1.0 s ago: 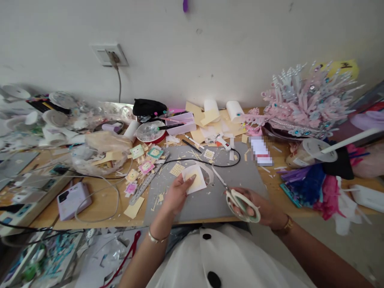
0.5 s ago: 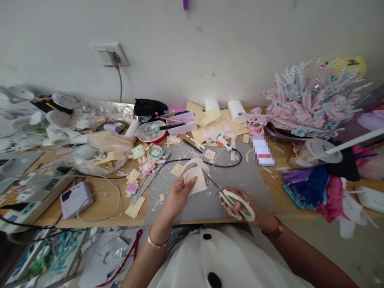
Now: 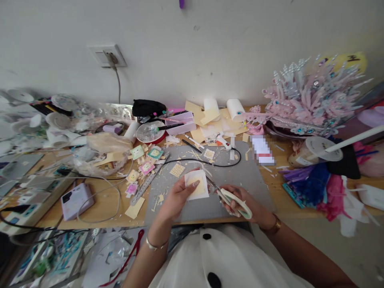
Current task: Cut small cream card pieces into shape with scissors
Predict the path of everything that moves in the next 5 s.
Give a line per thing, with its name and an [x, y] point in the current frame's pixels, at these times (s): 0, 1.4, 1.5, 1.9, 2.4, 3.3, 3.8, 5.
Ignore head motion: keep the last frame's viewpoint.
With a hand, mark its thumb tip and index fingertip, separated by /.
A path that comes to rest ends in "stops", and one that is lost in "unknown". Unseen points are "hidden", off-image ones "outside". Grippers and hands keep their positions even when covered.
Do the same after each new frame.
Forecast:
cream-handled scissors: [227, 196] [226, 194] [226, 193] [227, 178] [215, 177] [221, 172] [226, 175] [223, 192]
cream card on white backing: [197, 185] [196, 189] [196, 188] [196, 186] [202, 186] [199, 175] [195, 173] [195, 175]
left hand: [198, 182]/[199, 169] [200, 184]/[202, 172] [199, 185]/[202, 172] [199, 183]/[201, 178] [204, 190]/[202, 169] [205, 177]/[206, 177] [195, 172]/[197, 175] [198, 174]/[200, 174]
right hand: [226, 198]/[219, 192] [226, 200]/[221, 189] [225, 198]/[220, 188] [225, 182]/[222, 185] [206, 189]/[209, 178] [207, 176]/[215, 171] [218, 182]/[221, 175] [214, 198]/[212, 194]

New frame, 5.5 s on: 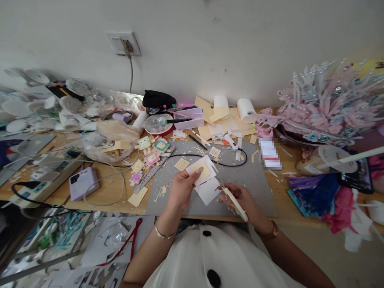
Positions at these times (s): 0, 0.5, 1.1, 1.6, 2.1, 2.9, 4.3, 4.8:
cream-handled scissors: [227, 191] [227, 191] [227, 192] [225, 192] [219, 189] [219, 185] [221, 181] [231, 172]
cream card on white backing: [202, 171] [202, 171] [202, 172] [200, 172] [196, 172] [197, 173] [197, 173] [210, 184]
left hand: [205, 170]/[206, 171] [205, 170]/[206, 171] [205, 170]/[206, 171] [203, 172]/[202, 171] [199, 171]/[200, 171] [201, 171]/[202, 173] [200, 171]/[201, 173] [212, 183]/[210, 166]
right hand: [218, 196]/[215, 193] [218, 198]/[216, 194] [218, 200]/[218, 194] [216, 201]/[216, 193] [212, 196]/[212, 190] [212, 187]/[209, 187] [212, 184]/[212, 182] [221, 178]/[223, 172]

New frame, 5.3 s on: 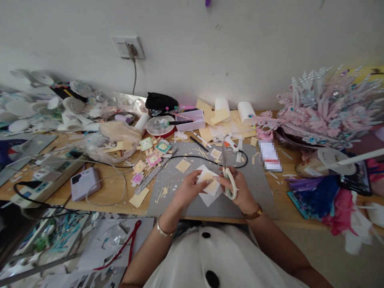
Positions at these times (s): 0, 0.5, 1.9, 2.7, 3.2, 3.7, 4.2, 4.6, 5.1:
cream-handled scissors: [227, 172] [228, 171] [230, 170] [232, 192] [230, 196] [228, 195] stops
cream card on white backing: [209, 181] [204, 173] [207, 174] [200, 169] [201, 173] stops
left hand: [212, 181]/[210, 175] [205, 171]/[205, 174] [215, 179]/[212, 176] [201, 169]/[202, 169] [202, 173]/[201, 172] [203, 173]/[202, 175] [202, 174]/[200, 179] stops
right hand: [215, 179]/[220, 172] [219, 172]/[221, 171] [216, 172]/[222, 169] [228, 195]/[220, 193] [229, 202]/[218, 199] [222, 201]/[217, 197] stops

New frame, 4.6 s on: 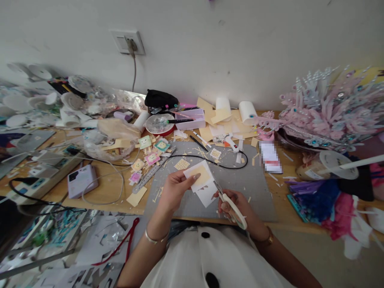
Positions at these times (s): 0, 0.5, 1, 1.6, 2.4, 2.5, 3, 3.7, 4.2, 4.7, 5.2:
cream-handled scissors: [226, 198] [225, 198] [224, 197] [225, 197] [223, 194] [223, 194] [222, 194] [227, 189] [228, 179] [229, 175] [230, 180]
cream card on white backing: [200, 176] [199, 176] [199, 176] [200, 177] [203, 181] [203, 181] [203, 181] [202, 181] [210, 191] [206, 176] [201, 173]
left hand: [200, 176]/[198, 180] [199, 176]/[198, 179] [199, 176]/[197, 180] [200, 177]/[200, 179] [204, 181]/[205, 182] [204, 181]/[205, 182] [205, 180]/[205, 181] [202, 181]/[202, 183] [210, 193]/[210, 169] [211, 179]/[212, 177] [202, 171]/[203, 179]
right hand: [219, 205]/[215, 200] [218, 204]/[215, 199] [215, 205]/[213, 199] [220, 202]/[212, 199] [217, 199]/[217, 202] [217, 199]/[217, 202] [216, 198]/[217, 200] [218, 190]/[218, 188] [215, 188]/[218, 181] [215, 176]/[220, 173] [219, 182]/[220, 179]

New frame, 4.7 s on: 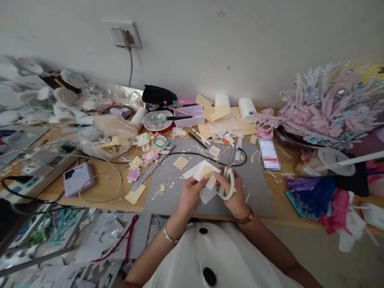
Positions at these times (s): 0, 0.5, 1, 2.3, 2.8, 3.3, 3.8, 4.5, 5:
cream-handled scissors: [229, 172] [230, 178] [227, 193] [225, 192] [225, 193] [225, 193] [225, 192] [224, 191] [223, 189]
left hand: [210, 176]/[211, 174] [202, 168]/[203, 177] [203, 170]/[203, 176] [203, 170]/[203, 173] [202, 171]/[202, 175] [203, 171]/[202, 176] [206, 174]/[205, 179] stops
right hand: [215, 173]/[220, 171] [219, 179]/[220, 176] [219, 198]/[214, 194] [218, 198]/[215, 194] [217, 199]/[215, 195] [216, 199]/[214, 196] [217, 195]/[214, 194] [215, 196]/[214, 195] [214, 192]/[214, 192]

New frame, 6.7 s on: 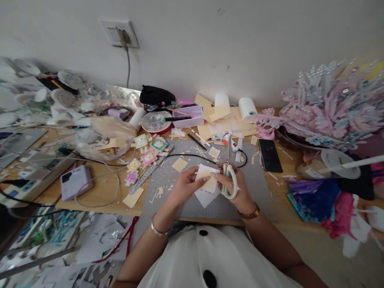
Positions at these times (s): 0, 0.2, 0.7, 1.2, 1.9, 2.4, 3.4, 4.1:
cream-handled scissors: [229, 170] [229, 169] [228, 182] [223, 194] [223, 193] [223, 193] [222, 193] [220, 191]
cream card on white backing: [207, 178] [203, 171] [192, 166] [197, 172] [197, 171] [197, 172] [199, 179] [201, 181]
left hand: [210, 179]/[209, 171] [209, 174]/[209, 174] [194, 165]/[195, 174] [200, 171]/[200, 178] [200, 171]/[199, 179] [200, 172]/[199, 179] [201, 177]/[201, 185] [204, 181]/[203, 188]
right hand: [213, 174]/[219, 169] [213, 170]/[219, 168] [217, 182]/[215, 183] [211, 198]/[212, 199] [213, 198]/[213, 197] [212, 199]/[213, 197] [214, 197]/[212, 195] [210, 196]/[211, 197]

